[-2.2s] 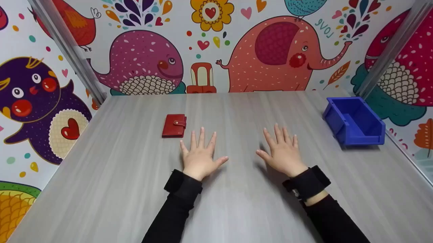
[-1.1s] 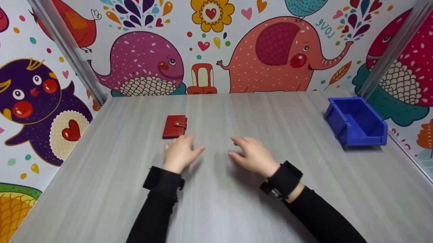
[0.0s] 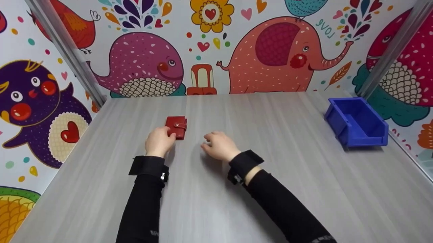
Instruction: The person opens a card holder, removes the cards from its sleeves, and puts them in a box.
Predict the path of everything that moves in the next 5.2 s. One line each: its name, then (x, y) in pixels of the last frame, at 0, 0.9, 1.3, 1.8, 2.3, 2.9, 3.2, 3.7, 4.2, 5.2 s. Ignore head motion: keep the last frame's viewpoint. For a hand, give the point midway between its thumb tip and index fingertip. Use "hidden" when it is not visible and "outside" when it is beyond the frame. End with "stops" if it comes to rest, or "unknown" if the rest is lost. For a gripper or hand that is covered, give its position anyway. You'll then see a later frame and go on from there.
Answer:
red leather card holder: (175, 128) (175, 128) (175, 128) (176, 128) (176, 129) (184, 128) (192, 128) (213, 128) (227, 133) (241, 151)
left hand: (172, 135) (168, 138) (166, 137) (168, 139) (168, 139) (177, 138) (183, 137) (203, 139) (217, 144) (232, 162)
right hand: (203, 144) (187, 144) (182, 144) (183, 146) (185, 148) (194, 143) (202, 141) (222, 142) (238, 147) (254, 162)

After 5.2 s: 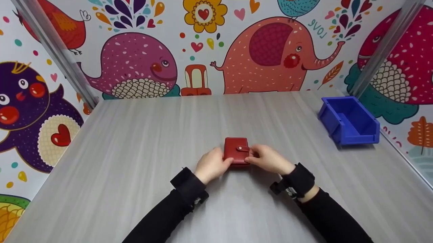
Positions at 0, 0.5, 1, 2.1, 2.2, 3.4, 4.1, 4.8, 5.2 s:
left hand: (228, 163) (229, 167) (229, 169) stops
right hand: (249, 162) (251, 166) (251, 168) (248, 158) (247, 158) (240, 155) stops

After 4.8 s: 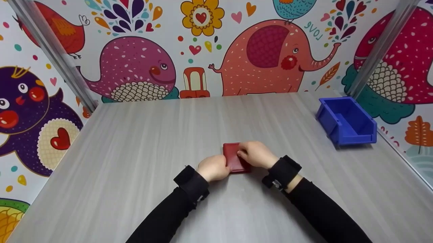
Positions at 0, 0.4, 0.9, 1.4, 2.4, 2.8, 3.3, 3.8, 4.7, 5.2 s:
left hand: (227, 172) (227, 172) (226, 172) (227, 173) (227, 173) (227, 172) (227, 173) (227, 168) (242, 167) (244, 168)
right hand: (240, 157) (241, 157) (242, 156) (246, 155) (257, 155) (260, 156) (261, 157) stops

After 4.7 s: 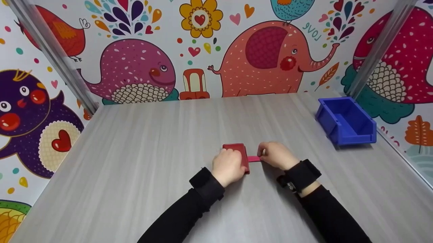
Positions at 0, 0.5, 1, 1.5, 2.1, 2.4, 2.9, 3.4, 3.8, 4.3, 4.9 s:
left hand: (241, 168) (244, 169) (244, 168) (244, 167) (243, 168) (243, 167) (243, 165) (243, 165) (241, 165) (232, 162) (221, 162)

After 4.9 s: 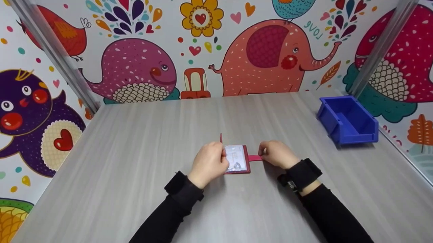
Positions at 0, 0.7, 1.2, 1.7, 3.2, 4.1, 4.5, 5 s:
red leather card holder: (234, 159) (230, 158) (227, 158) stops
left hand: (221, 161) (207, 167) (202, 170) stops
right hand: (263, 159) (262, 159) (263, 159) (263, 159) (263, 159) (247, 153) (243, 156) (242, 157)

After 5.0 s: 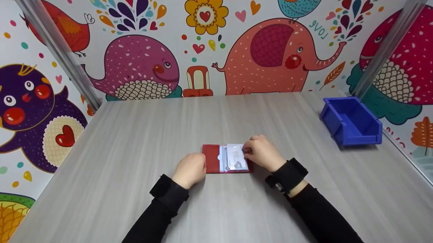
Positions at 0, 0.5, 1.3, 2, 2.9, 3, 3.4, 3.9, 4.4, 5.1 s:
left hand: (201, 170) (203, 172) (205, 169) (219, 163) (222, 164) stops

